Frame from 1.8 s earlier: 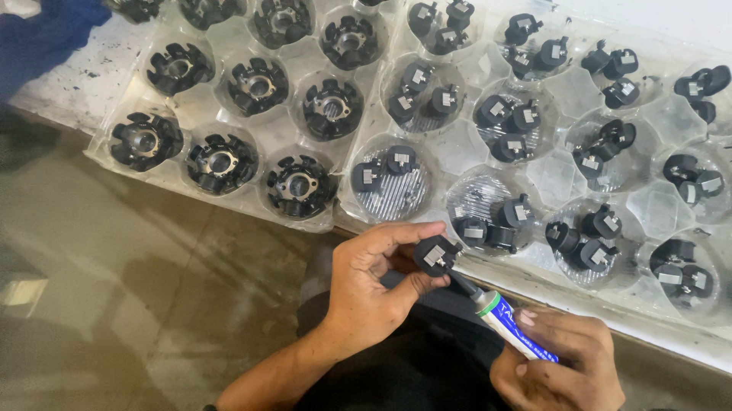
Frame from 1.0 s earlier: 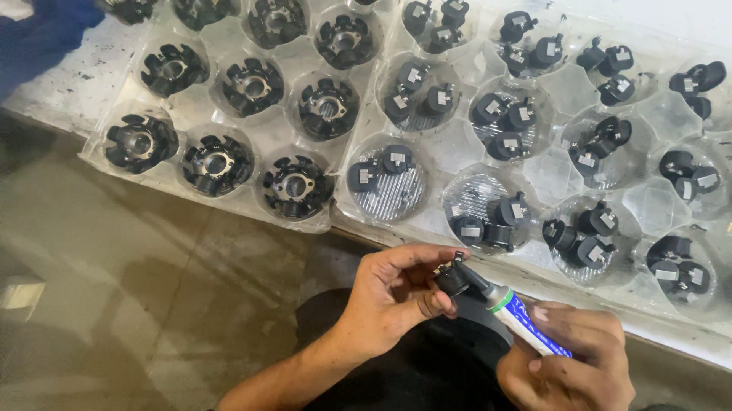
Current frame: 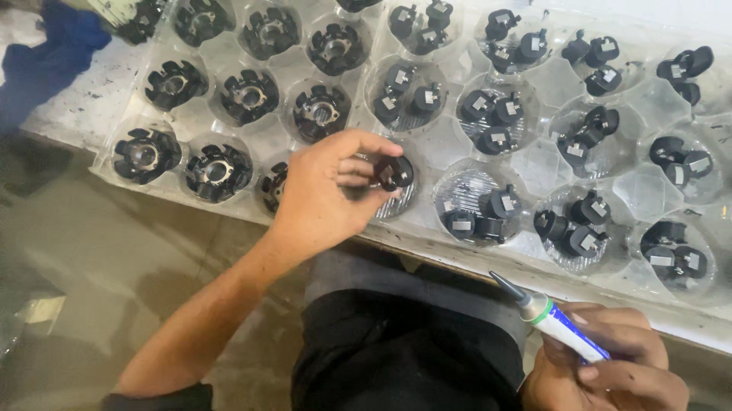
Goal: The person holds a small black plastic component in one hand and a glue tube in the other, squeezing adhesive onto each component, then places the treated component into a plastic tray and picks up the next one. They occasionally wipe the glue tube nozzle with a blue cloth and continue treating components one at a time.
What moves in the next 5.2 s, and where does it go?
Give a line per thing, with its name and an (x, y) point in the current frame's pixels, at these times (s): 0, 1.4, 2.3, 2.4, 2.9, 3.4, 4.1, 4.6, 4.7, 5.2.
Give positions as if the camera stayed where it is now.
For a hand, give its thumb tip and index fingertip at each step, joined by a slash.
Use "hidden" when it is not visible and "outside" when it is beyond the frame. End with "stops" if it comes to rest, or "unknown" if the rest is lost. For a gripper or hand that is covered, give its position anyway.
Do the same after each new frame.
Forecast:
blue and white glue tube: (560, 325) (606, 334) (559, 309) (553, 306) (546, 299) (543, 302) (539, 304) (552, 314) stops
small black plastic component: (393, 174) hidden (393, 192) stops
small black plastic component: (459, 225) hidden (473, 243) (472, 242) (472, 239) (472, 240) (466, 237) (485, 267) stops
left hand: (393, 193)/(395, 151) (484, 233)/(491, 201) (484, 254)/(487, 214) (482, 254)/(487, 212) (478, 257)/(491, 206) (479, 259)/(488, 207) (478, 260)/(483, 209) (485, 285)/(497, 244) (483, 284)/(494, 245) (485, 286)/(500, 249)
right hand: (550, 314)/(590, 360) (603, 339)/(646, 374) (548, 316)/(597, 338) (547, 316)/(587, 335) (540, 309)/(567, 339) (537, 313)/(566, 340) (547, 311)/(569, 339) (544, 327)/(569, 361) (546, 328)/(570, 366) (558, 327)/(586, 361)

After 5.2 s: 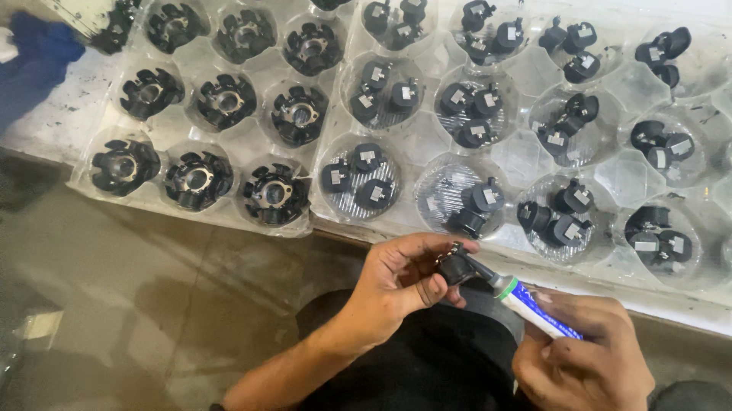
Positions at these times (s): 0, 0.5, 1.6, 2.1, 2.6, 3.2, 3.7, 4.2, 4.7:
blue and white glue tube: (527, 306) (586, 330) (592, 298) (543, 300) (527, 286) (525, 287) (527, 287) (533, 292) (528, 295)
small black plastic component: (455, 265) (448, 196) (439, 171) stops
small black plastic component: (467, 223) (467, 223) (456, 213) (449, 233) (449, 231) (450, 230) (451, 232) (464, 253) (457, 254)
left hand: (452, 284)/(468, 246) (444, 219)/(455, 194) (478, 209)/(495, 178) (461, 240)/(449, 187) (457, 239)/(458, 190) (457, 240)/(464, 188) (463, 243)/(461, 192) (461, 262)/(469, 223) (439, 253)/(463, 226)
right hand: (531, 320)/(558, 353) (575, 328)/(618, 373) (589, 296)/(611, 310) (560, 318)/(569, 304) (513, 302)/(558, 317) (516, 310)/(553, 324) (514, 307)/(548, 324) (514, 321)/(557, 338) (514, 333)/(553, 345)

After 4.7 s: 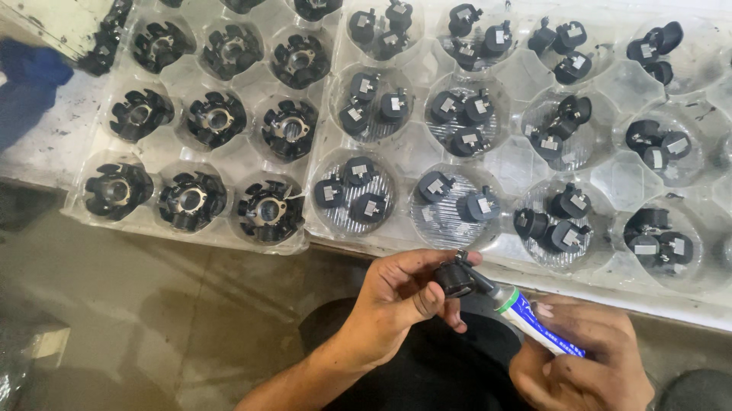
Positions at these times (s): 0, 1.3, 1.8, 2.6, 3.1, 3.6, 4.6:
blue and white glue tube: (528, 319) (628, 355) (650, 331) (539, 341) (538, 339) (535, 334) (546, 341)
small black plastic component: (455, 277) hidden (456, 233) stops
small black plastic component: (478, 205) hidden (490, 222) (454, 270) (455, 269) (451, 262) (469, 282)
left hand: (434, 288)/(458, 255) (500, 235)/(502, 214) (518, 266)/(530, 206) (468, 303)/(462, 254) (462, 303)/(463, 251) (459, 298)/(456, 245) (464, 319)/(472, 271)
right hand: (516, 357)/(555, 372) (622, 348)/(672, 393) (627, 330)/(685, 373) (521, 360)/(573, 384) (520, 385)/(569, 388) (523, 373)/(564, 396) (536, 350)/(568, 391)

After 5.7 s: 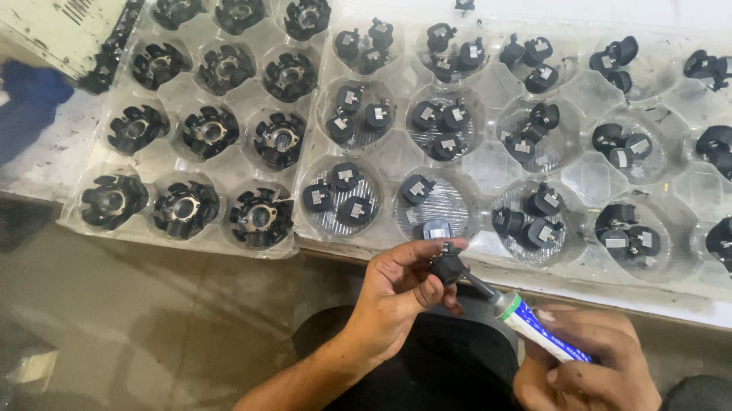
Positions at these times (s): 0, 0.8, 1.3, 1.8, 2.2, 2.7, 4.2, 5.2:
blue and white glue tube: (532, 326) (498, 330) (627, 373) (675, 351) (537, 290) (390, 248) (177, 285) (251, 290)
blue cloth: (29, 106) (29, 106) (29, 106) (29, 106) (29, 106) (29, 106) (242, 245) (258, 255)
small black plastic component: (447, 266) (428, 261) (430, 234) (451, 216) (467, 204) stops
left hand: (437, 281)/(454, 246) (442, 287)/(434, 240) (450, 261)/(442, 216) (474, 232)/(456, 207) (285, 165)/(268, 133) outside (131, 289)/(125, 279) (184, 288)/(177, 293)
right hand: (514, 340)/(560, 366) (497, 326)/(531, 365) (586, 354)/(631, 378) (671, 338)/(681, 363) (543, 250)/(561, 265) (390, 205)/(403, 203) (188, 293)/(205, 296) (298, 295)/(319, 267)

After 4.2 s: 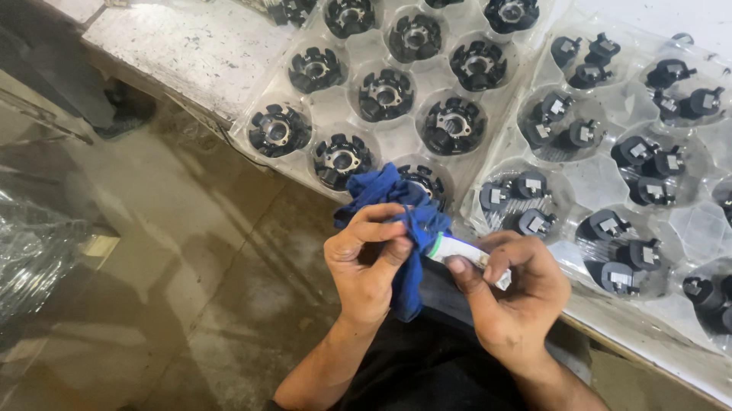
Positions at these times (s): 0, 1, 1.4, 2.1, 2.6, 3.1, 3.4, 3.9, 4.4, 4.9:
blue and white glue tube: (460, 253) (554, 289) (561, 304) (532, 298) (527, 305) (533, 304) (532, 307) (532, 305) (540, 306) (541, 306)
blue cloth: (395, 217) (431, 235) (440, 238) (427, 234) (428, 235) (429, 235) (430, 232) (429, 232) (437, 233) (435, 234)
left hand: (411, 240)/(402, 227) (520, 267)/(525, 272) (548, 273)/(565, 267) (503, 261)/(517, 254) (510, 268)/(527, 264) (524, 268)/(537, 263) (517, 272)/(536, 266) (506, 268)/(529, 260) (533, 275)/(554, 266) (525, 273)/(538, 263)
right hand: (458, 263)/(492, 276) (563, 306)/(608, 288) (545, 320)/(557, 313) (541, 313)/(530, 311) (511, 333)/(514, 325) (514, 319)/(502, 320) (522, 320)/(502, 316) (524, 332)/(516, 324) (530, 323)/(499, 327) (533, 333)/(511, 322)

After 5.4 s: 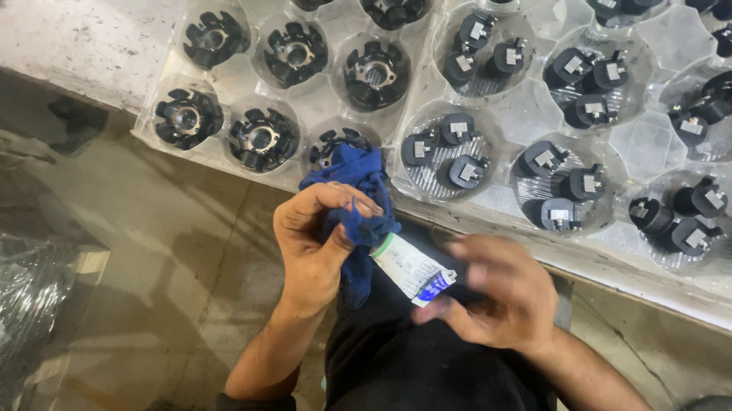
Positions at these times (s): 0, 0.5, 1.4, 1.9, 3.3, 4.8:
blue and white glue tube: (406, 265) (400, 296) (420, 292) (416, 264) (576, 297) outside
blue cloth: (357, 208) (345, 236) (353, 232) (349, 229) hidden (420, 10)
left hand: (358, 224)/(359, 207) (359, 238)/(364, 231) (357, 261)/(359, 265) (350, 279)/(365, 279) unknown
right hand: (431, 310)/(472, 271) (447, 305)/(419, 328) (466, 312)/(432, 263) (435, 263)/(421, 239) (594, 307)/(594, 282) outside

